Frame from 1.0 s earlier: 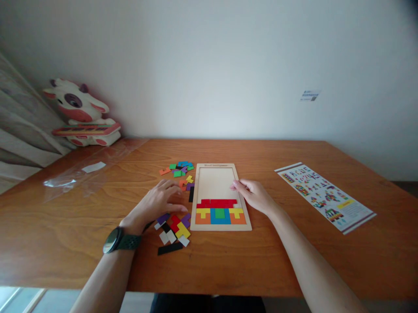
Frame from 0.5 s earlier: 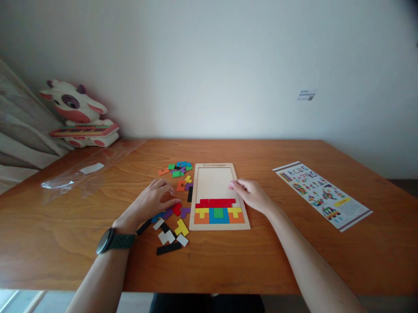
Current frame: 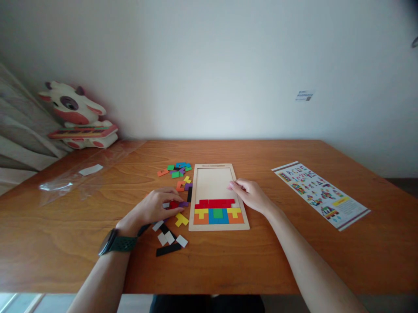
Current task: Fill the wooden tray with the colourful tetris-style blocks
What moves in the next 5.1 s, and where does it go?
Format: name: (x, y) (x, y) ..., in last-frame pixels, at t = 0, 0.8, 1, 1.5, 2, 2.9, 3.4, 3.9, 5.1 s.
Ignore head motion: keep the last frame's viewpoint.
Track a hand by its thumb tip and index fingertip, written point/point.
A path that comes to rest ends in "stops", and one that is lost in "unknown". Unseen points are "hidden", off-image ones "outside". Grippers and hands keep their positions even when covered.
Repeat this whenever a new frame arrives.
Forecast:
small purple block: (184, 204) (182, 203) (182, 202) hidden hidden hidden (182, 198) (182, 199) (217, 188)
left hand: (182, 207)/(185, 204) (181, 202)/(186, 197) (185, 205)/(188, 196) (188, 205)/(194, 201) (195, 211)/(201, 208) (192, 212)/(199, 206) (182, 200)/(187, 196) (182, 201)/(185, 198) (214, 195)/(220, 192)
right hand: (229, 183)/(229, 192) (229, 184)/(229, 193) (229, 185)/(227, 192) (230, 199)/(228, 195) (230, 203)/(227, 197) (230, 205)/(226, 198) (233, 181)/(230, 184) (233, 182)/(231, 185) (225, 187)/(222, 193)

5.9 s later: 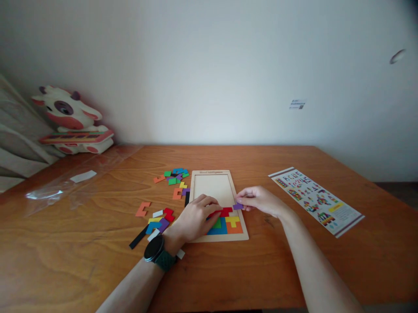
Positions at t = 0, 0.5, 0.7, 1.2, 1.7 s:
small purple block: (238, 206) (235, 213) stops
left hand: (219, 213)/(224, 211) (221, 217)/(224, 215) (221, 217)/(224, 215) (221, 219)/(230, 216) (227, 246)/(231, 214)
right hand: (234, 201)/(235, 201) (232, 210)/(231, 208) (233, 212)/(230, 205) (233, 216)/(228, 205) (232, 220)/(226, 206)

